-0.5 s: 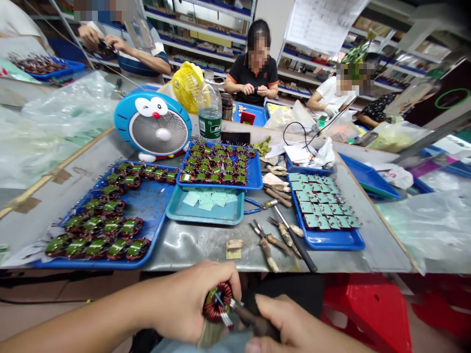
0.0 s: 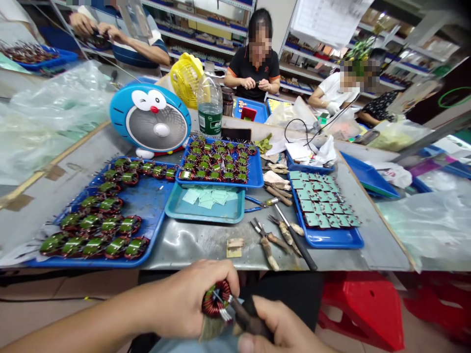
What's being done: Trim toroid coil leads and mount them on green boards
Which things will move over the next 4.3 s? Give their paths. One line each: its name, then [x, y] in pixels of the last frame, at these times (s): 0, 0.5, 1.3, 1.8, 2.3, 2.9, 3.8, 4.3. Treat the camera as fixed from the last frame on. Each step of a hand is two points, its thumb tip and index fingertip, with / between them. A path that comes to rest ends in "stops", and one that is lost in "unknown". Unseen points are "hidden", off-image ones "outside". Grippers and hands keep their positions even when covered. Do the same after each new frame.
copper-wound toroid coil: [216, 298] [219, 288] [228, 279] [218, 291] [217, 297] [214, 306] stops
dark brown-handled lead tool: [249, 321] [250, 283] [259, 299] [253, 312] [256, 320] [255, 327] [245, 314] [244, 328]
left hand: [226, 332]/[229, 306] [236, 316]/[236, 271] [243, 298]/[246, 279] [235, 293]/[234, 298] [235, 307]/[230, 309] [212, 345]/[240, 304] [211, 329]/[232, 303] [213, 322]/[225, 306]
right hand: outside/[235, 340] [228, 299]/[227, 268] [245, 324]/[241, 309] [234, 339]/[226, 301] outside/[226, 321] outside/[231, 349] [232, 347]/[237, 326] outside

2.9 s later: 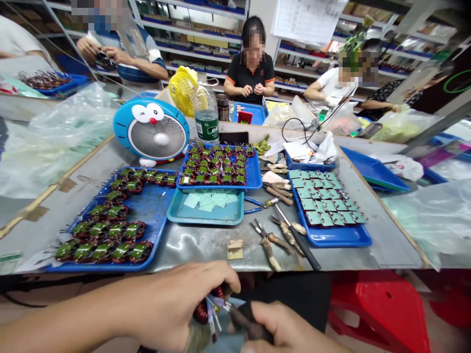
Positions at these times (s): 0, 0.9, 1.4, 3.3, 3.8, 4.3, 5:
copper-wound toroid coil: [208, 304] [211, 302] [210, 304] [211, 282] [219, 292] [223, 294] [229, 297]
dark brown-handled lead tool: [249, 325] [243, 313] [240, 326] hidden [253, 314] [252, 334] [252, 323]
left hand: [206, 341]/[233, 302] [206, 327]/[226, 301] [209, 321]/[220, 304] [228, 296]/[229, 285] [235, 295]/[232, 307] [223, 323]/[226, 338] [237, 325]/[246, 298]
right hand: outside/[227, 347] [228, 345]/[235, 325] outside unknown

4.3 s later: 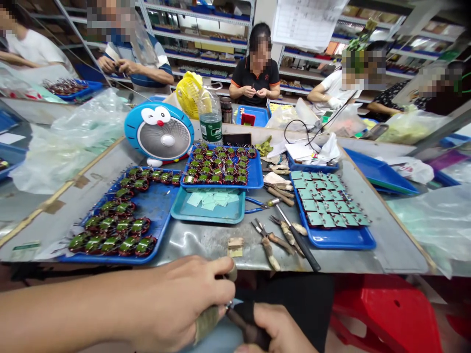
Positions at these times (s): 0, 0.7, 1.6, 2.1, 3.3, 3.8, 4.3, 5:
copper-wound toroid coil: [219, 285] [225, 289] [209, 280] [203, 286] hidden hidden hidden [179, 231]
dark brown-handled lead tool: [248, 329] [244, 314] [244, 308] [243, 304] [282, 164] [271, 171] stops
small pale green board: hidden hidden hidden hidden hidden [187, 205] [187, 203] [215, 226]
left hand: [218, 312]/[220, 326] [231, 315]/[241, 290] [205, 298]/[222, 280] [207, 310]/[217, 289] unknown
right hand: outside/[228, 317] [254, 349]/[227, 340] [226, 333]/[236, 323] [228, 334]/[242, 324] [266, 167]/[269, 164] [185, 211]/[187, 204] [186, 216]/[185, 199] [216, 242]/[214, 212]

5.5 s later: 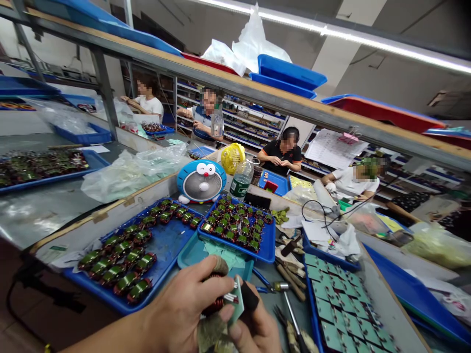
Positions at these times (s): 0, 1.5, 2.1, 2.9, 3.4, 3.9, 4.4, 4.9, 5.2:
copper-wound toroid coil: [216, 299] [212, 314] [218, 319] [199, 284] [200, 281] [201, 278] [207, 322] [221, 352] [220, 339]
small pale green board: [236, 302] [236, 319] [239, 316] [220, 294] [219, 288] [217, 283] [228, 310] [242, 347] [243, 333]
left hand: [224, 307]/[238, 293] [225, 344]/[232, 342] [228, 327]/[232, 332] [205, 296]/[210, 303] unknown
right hand: [237, 327]/[235, 281] outside/[232, 305] outside/[239, 297] [206, 322]/[217, 283] unknown

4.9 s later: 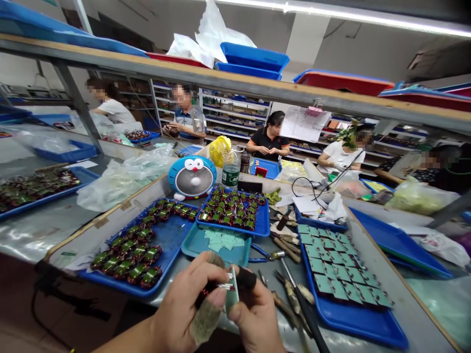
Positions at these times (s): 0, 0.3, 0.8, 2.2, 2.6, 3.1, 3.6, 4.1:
copper-wound toroid coil: [210, 290] [211, 285] [210, 262] [201, 261] [195, 268] [194, 271] [205, 255] [207, 249]
small pale green board: [233, 291] [233, 283] [228, 262] [217, 262] [207, 265] [204, 270] [219, 262] [217, 251]
left hand: [220, 295]/[229, 289] [223, 283]/[228, 286] [222, 256]/[223, 263] [202, 269]/[208, 273] [203, 254]/[201, 271] [202, 256]/[199, 276] [206, 252]/[213, 253] [209, 245]/[211, 246]
right hand: [233, 316]/[232, 271] [233, 303]/[229, 267] [226, 279]/[226, 253] [210, 282]/[212, 254] [199, 289]/[201, 256] [196, 292]/[196, 268] [209, 281]/[211, 252] [211, 263]/[210, 252]

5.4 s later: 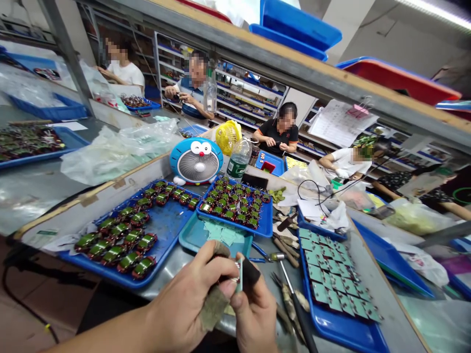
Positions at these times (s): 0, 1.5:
copper-wound toroid coil: [222, 281] [202, 280]
small pale green board: [240, 277] [224, 270]
left hand: [231, 284]/[243, 282] [223, 251]/[218, 259]
right hand: [235, 297]/[239, 260] [217, 295]/[219, 259]

